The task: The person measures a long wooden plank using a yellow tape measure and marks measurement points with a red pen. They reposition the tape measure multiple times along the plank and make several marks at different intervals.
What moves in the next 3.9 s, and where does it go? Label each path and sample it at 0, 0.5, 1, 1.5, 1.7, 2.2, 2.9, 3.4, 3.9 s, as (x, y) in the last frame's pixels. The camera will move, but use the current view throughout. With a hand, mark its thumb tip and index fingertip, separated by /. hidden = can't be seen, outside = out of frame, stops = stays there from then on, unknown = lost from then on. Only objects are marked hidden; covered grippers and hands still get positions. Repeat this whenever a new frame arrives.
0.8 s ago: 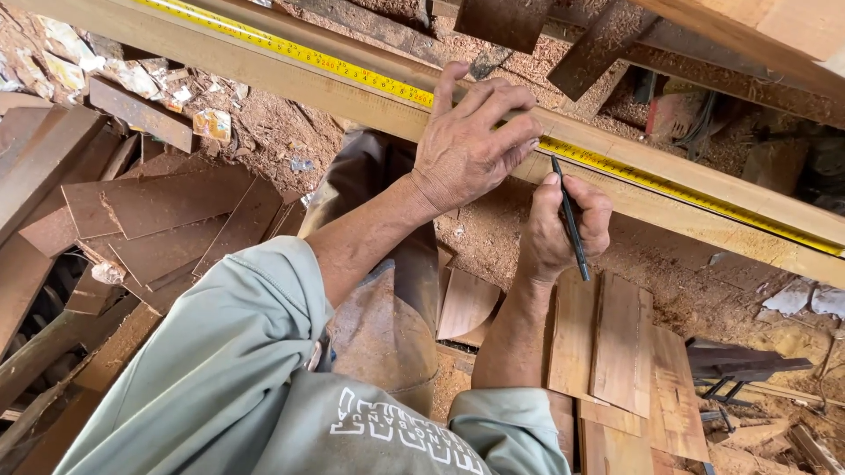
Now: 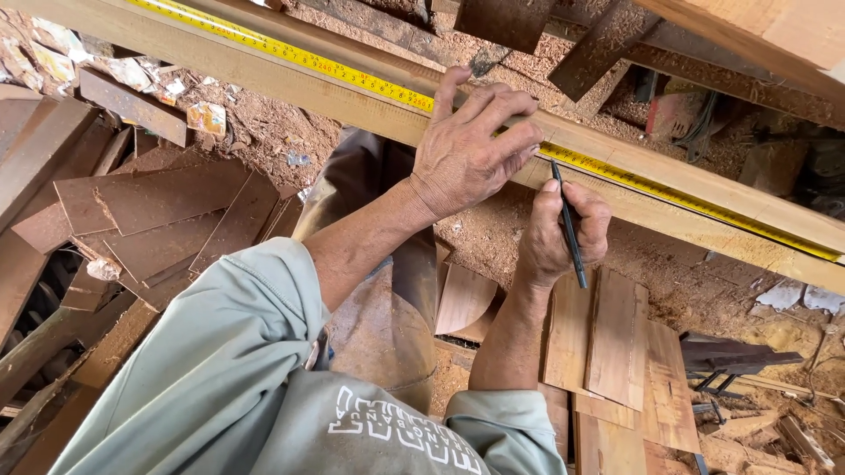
dark marking pen: (569, 224) (567, 223) (567, 223) (568, 222) (568, 223) (568, 224) (568, 224) (610, 250) (660, 196)
left hand: (537, 135)/(533, 136) (537, 134)/(531, 136) (537, 134)/(533, 135) (536, 130)/(531, 135) (536, 131)/(532, 136) (535, 135)/(531, 137) (536, 137)/(530, 138) (536, 133)/(533, 127) outside
right hand: (558, 184)/(566, 191) (556, 185)/(565, 190) (557, 183)/(565, 190) (557, 182)/(567, 190) (556, 182)/(565, 191) (557, 184)/(566, 191) (556, 185)/(565, 191) (610, 221)/(618, 216) (687, 169)/(717, 164)

